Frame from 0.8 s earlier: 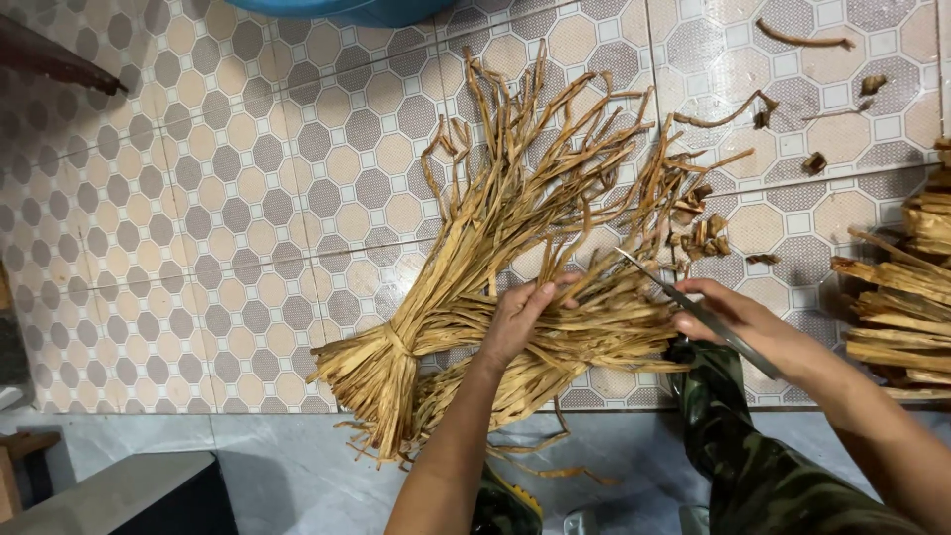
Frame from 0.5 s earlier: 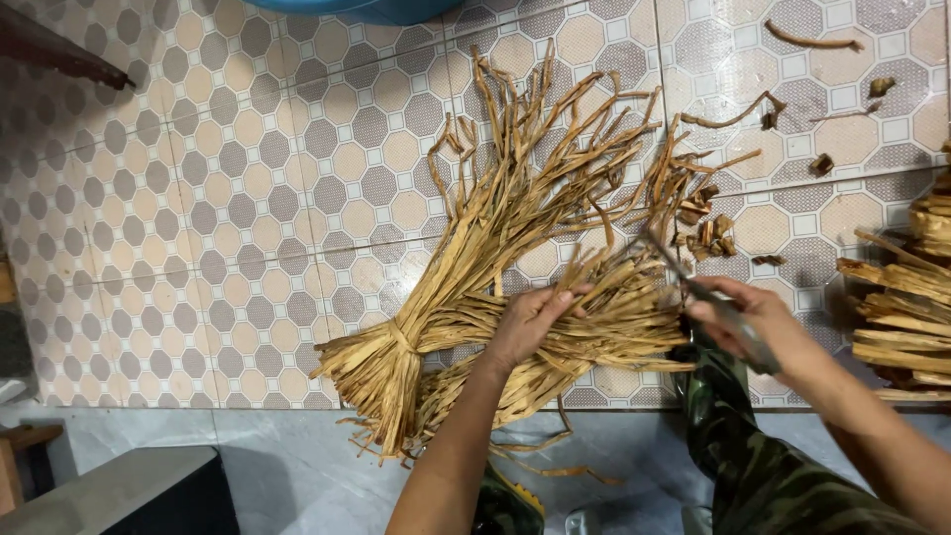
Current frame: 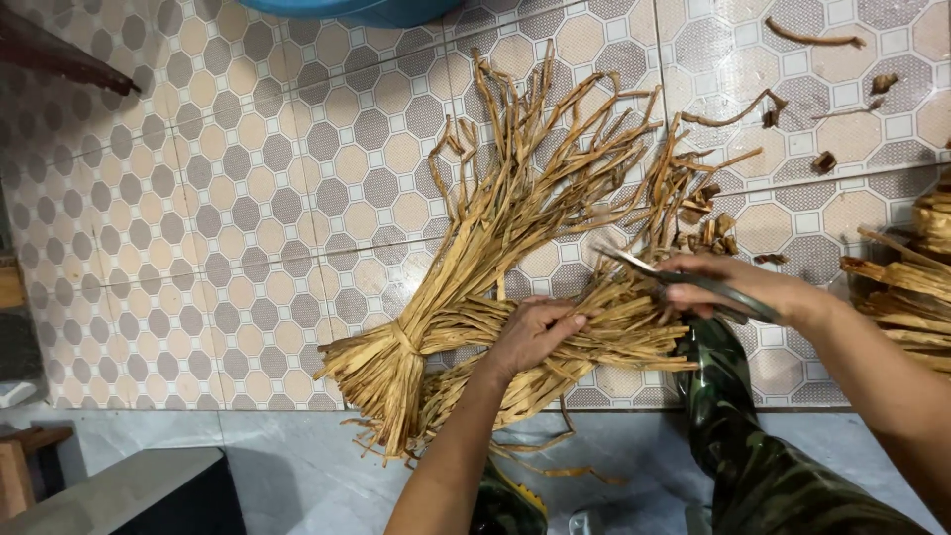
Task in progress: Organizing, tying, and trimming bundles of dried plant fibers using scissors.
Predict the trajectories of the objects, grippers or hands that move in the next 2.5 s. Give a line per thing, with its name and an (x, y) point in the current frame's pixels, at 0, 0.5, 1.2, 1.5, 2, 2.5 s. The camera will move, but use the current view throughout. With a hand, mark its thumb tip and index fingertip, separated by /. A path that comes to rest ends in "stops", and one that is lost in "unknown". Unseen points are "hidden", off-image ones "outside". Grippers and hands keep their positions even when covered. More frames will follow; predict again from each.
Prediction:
scissors: (681, 279) (669, 282) (625, 327) (627, 341) stops
tied bundle of dried plant fibers: (475, 276) (481, 274) (470, 277) (466, 291) (454, 284) (462, 282)
left hand: (583, 320)/(580, 328) (599, 301)/(589, 298) (517, 249)/(522, 223) (471, 223)/(468, 203) (506, 242)/(500, 242) (528, 245)/(522, 228)
right hand: (666, 294)/(653, 277) (667, 298)/(671, 264) (640, 355)/(626, 308) (647, 367)/(627, 324) stops

